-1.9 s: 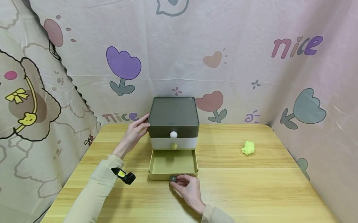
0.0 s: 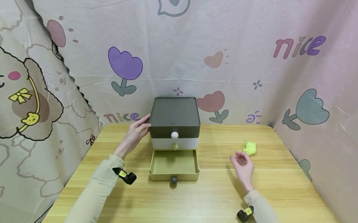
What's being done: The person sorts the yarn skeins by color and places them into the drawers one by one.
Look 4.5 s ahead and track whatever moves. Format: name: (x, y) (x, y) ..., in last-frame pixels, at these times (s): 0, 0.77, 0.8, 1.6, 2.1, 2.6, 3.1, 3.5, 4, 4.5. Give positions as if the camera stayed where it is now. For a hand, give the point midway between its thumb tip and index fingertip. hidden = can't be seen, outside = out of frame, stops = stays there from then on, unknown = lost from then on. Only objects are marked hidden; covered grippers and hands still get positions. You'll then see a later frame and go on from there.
fuzzy lime-green yarn bundle: (250, 148) (250, 148) (250, 148) (249, 147) (248, 147) (246, 147) (240, 144) (225, 144) (199, 155) (185, 159)
right hand: (232, 156) (248, 150) (248, 150) (248, 148) (247, 148) (247, 149) (241, 146) (227, 147) (200, 157) (185, 162)

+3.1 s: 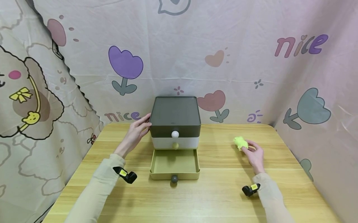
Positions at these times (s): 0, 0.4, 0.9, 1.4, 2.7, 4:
fuzzy lime-green yarn bundle: (241, 143) (226, 144) (199, 155) (185, 158) (183, 167) (183, 167)
right hand: (242, 145) (227, 146) (201, 156) (186, 161) (190, 167) (171, 184)

